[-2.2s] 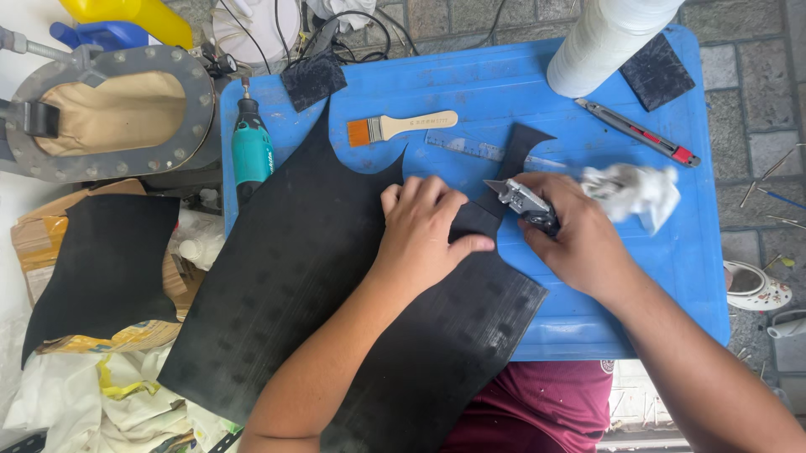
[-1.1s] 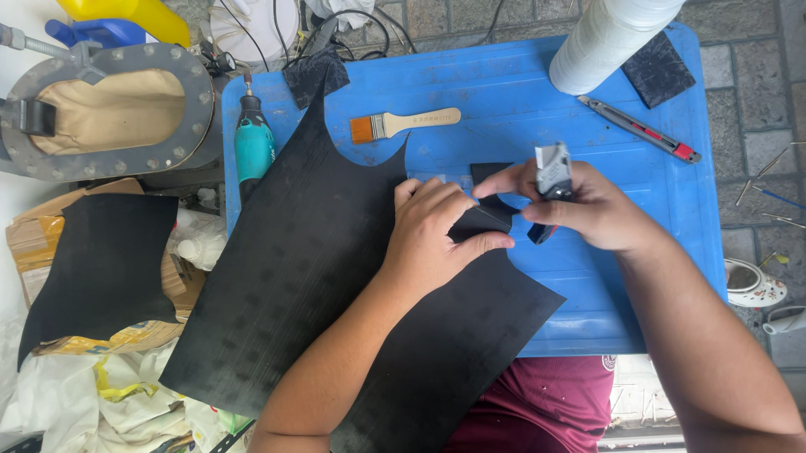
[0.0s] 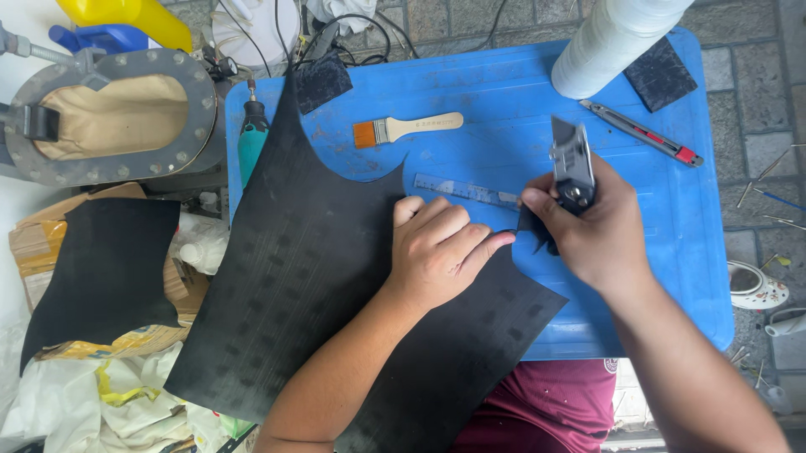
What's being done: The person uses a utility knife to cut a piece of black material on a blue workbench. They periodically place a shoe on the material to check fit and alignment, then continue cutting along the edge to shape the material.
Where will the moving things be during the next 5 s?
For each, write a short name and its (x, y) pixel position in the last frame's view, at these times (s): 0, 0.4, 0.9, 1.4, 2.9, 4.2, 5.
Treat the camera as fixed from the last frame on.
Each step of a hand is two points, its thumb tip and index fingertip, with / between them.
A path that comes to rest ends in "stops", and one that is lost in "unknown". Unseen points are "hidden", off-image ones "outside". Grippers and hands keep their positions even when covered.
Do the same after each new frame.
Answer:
large black rubber sheet: (346, 289) (347, 293) (393, 258) (393, 258) (422, 244) (443, 266) (509, 262)
small curved black rubber offcut: (534, 226) (648, 195) (655, 185) stops
folding utility knife with black handle: (573, 179) (725, 144) (803, 0) outside (674, 204) (751, 288) (685, 289)
white plastic bottle: (613, 43) (613, 43) (613, 43) (634, 4) hidden hidden hidden
left hand: (513, 239)/(481, 240) (530, 238)/(497, 228) (592, 144)/(556, 101) (658, 53)/outside (376, 223)/(361, 178) (343, 155)/(321, 161) (485, 252)/(477, 216)
right hand: (535, 200)/(546, 194) (660, 159)/(689, 169) outside outside (643, 206)/(672, 201) (725, 285)/(728, 293) (647, 281)/(670, 304)

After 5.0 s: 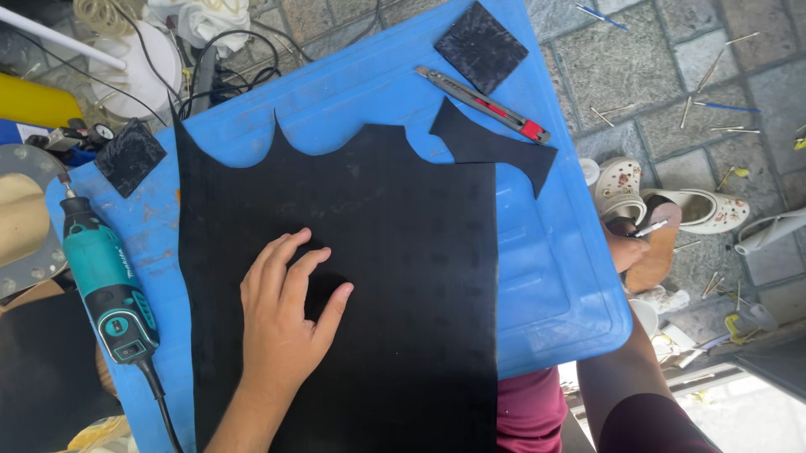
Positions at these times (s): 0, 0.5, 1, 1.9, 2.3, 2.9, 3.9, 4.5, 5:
large black rubber sheet: (340, 308) (325, 377) stops
folding utility knife with black handle: (645, 230) (669, 241) outside (609, 185) (590, 200) (636, 207) (653, 195) (651, 197) (655, 205)
brown flat shoe with gold buckle: (652, 249) (656, 224) outside (438, 225) (430, 234) (464, 234) (484, 207) (480, 211) (473, 223)
left hand: (346, 288)/(322, 254) (348, 293)/(325, 261) (348, 350)/(330, 315) (338, 290)/(355, 228) (331, 293)/(354, 236) (372, 302)/(370, 249) (393, 244)/(394, 190) (389, 252)/(390, 198) (389, 273)/(375, 190)
right hand: (605, 231)/(634, 248) (622, 227)/(660, 235) outside (584, 186)/(567, 177) (527, 224)/(538, 201) (577, 235)/(609, 224) (606, 197)/(615, 194) (603, 207)/(622, 203) (594, 237)/(624, 217)

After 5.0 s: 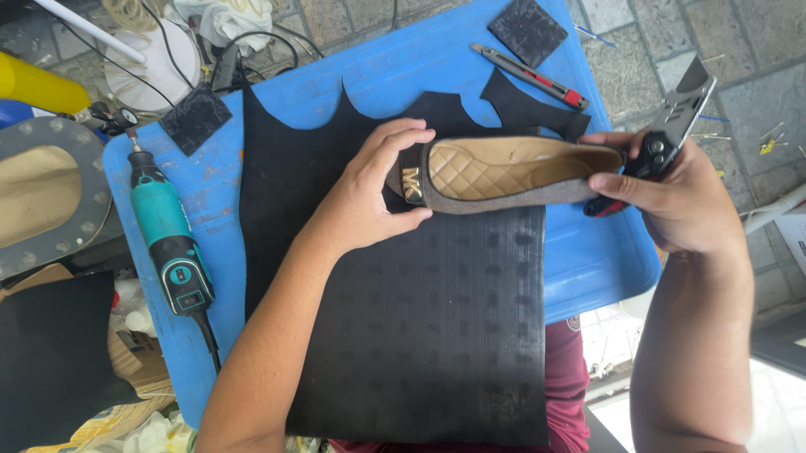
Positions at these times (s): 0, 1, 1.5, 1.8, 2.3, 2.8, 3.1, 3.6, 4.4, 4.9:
large black rubber sheet: (397, 277) (397, 277) (379, 284) (362, 192) (365, 212) (358, 233) (358, 233) (372, 223) (340, 244) (353, 249)
folding utility knife with black handle: (655, 148) (705, 140) (699, 157) (705, 144) (681, 146) (588, 137) (563, 136) (631, 155) (492, 76) (539, 91)
brown flat shoe with gold buckle: (501, 172) (534, 161) (606, 98) (642, 64) (601, 61) (465, 72) (383, 130) (290, 160) (278, 179) (291, 183)
left hand: (430, 214)/(428, 131) (386, 159)/(359, 107) (378, 133)/(324, 83) (291, 44)/(236, 37) (225, 117)/(169, 128) (388, 193)/(313, 105) (375, 133)/(336, 95) (247, 168)/(254, 125) (186, 174)/(260, 140) (201, 178)/(271, 136)
right hand: (604, 181)/(629, 162) (658, 156)/(688, 156) (717, 131)/(695, 103) (728, 108)/(697, 93) (699, 110)/(668, 101) (589, 95)/(558, 91) (548, 121)/(527, 121) (585, 169)/(601, 157) (433, 116)/(475, 91) (489, 111)/(505, 92)

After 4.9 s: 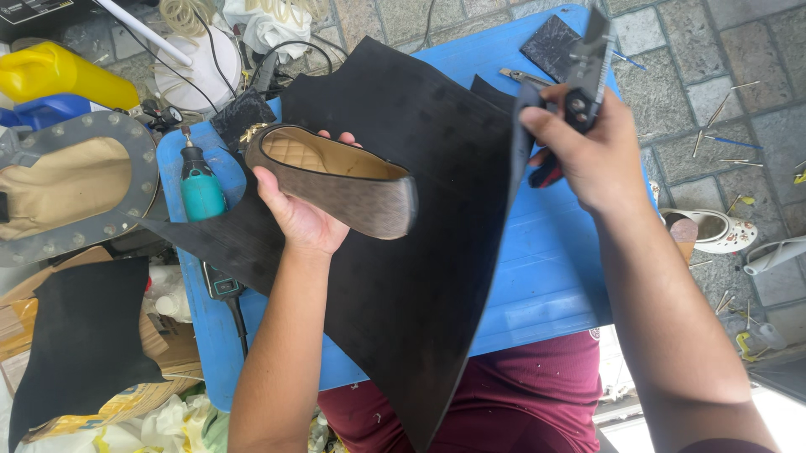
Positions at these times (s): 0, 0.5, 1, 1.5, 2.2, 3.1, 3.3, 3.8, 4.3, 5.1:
large black rubber sheet: (390, 245) (405, 231) (395, 229) (395, 229) (405, 219) (384, 279) stops
folding utility knife with black handle: (581, 103) (671, 186) (636, 197) (647, 229) (785, 255) (742, 112) (710, 75) (633, 45) (596, 28) (585, 36)
brown flat shoe with gold buckle: (334, 180) (372, 193) (401, 200) (489, 184) (700, 159) (567, 105) (532, 108) (493, 112) (465, 95) (461, 97)
left hand: (253, 170)/(318, 134) (345, 223)/(353, 134) (393, 224)/(389, 156) (483, 184)/(463, 124) (335, 146)/(260, 138) (242, 309)/(222, 333) (267, 290)/(216, 285) (384, 131)/(387, 118) (366, 128)/(366, 99) (374, 132)/(370, 105)
right hand: (530, 120)/(546, 103) (624, 196)/(630, 180) (601, 204)/(618, 208) (591, 240)/(619, 233) (754, 228)/(773, 224) (680, 120)/(720, 129) (641, 99)/(678, 97) (583, 72)/(612, 60) (539, 46)/(574, 34) (533, 47)/(564, 39)

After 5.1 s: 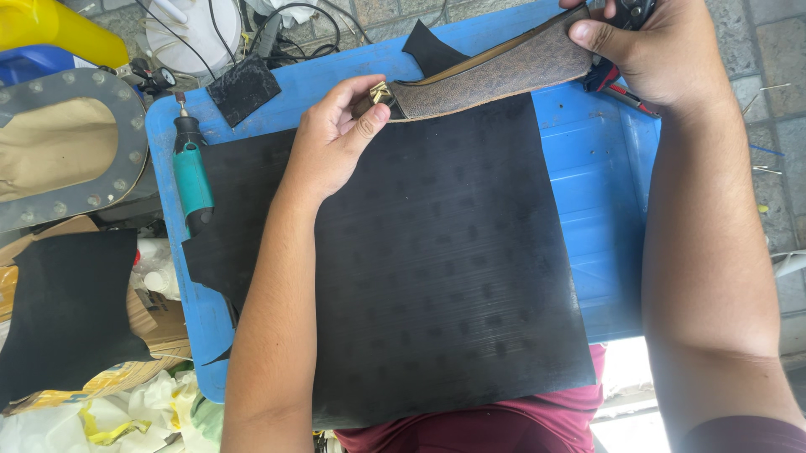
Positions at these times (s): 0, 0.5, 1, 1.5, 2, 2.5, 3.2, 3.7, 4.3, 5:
folding utility knife with black handle: (627, 19) (624, 20) (628, 23) (631, 17) (633, 28) (631, 39) (635, 36) (527, 137) (449, 178) (415, 169)
brown flat shoe with gold buckle: (485, 78) (483, 80) (484, 80) (485, 76) (482, 95) (484, 109) (476, 111) (463, 112) (469, 108) (472, 101)
left hand: (389, 109)/(386, 80) (389, 115)/(387, 83) (389, 111)/(387, 80) (388, 109)/(385, 77) (407, 146)/(394, 89) (408, 165)/(397, 99) (403, 170)/(390, 103) (397, 168)/(386, 108) (392, 176)/(407, 117) (411, 151)/(416, 109)
right hand: (568, 28)/(604, 21) (567, 35)/(606, 21) (568, 34)/(606, 24) (569, 30)/(610, 17) (574, 69)/(615, 40) (572, 100)/(571, 43) (579, 103)/(581, 39) (524, 163)/(525, 120) (460, 197)/(443, 169) (443, 179)/(411, 163)

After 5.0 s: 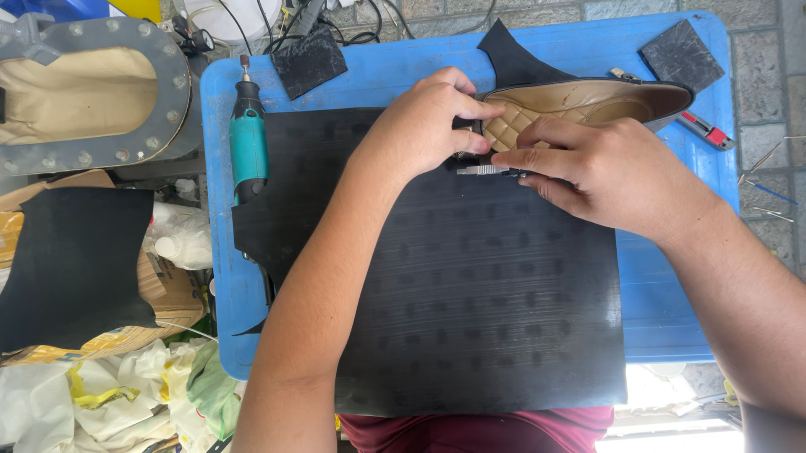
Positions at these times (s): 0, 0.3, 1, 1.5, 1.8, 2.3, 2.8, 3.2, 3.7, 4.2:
folding utility knife with black handle: (501, 170) (490, 167) (485, 165) (495, 169) (507, 169) (527, 168) (546, 167) (568, 168) (600, 170) (623, 169)
right hand: (527, 185)/(500, 164) (518, 184)/(494, 162) (509, 180)/(484, 160) (521, 183)/(494, 162) (533, 185)/(505, 165) (557, 185)/(531, 163) (578, 184)/(554, 166) (603, 188)/(574, 164) (634, 182)/(605, 164) (666, 181)/(631, 165)

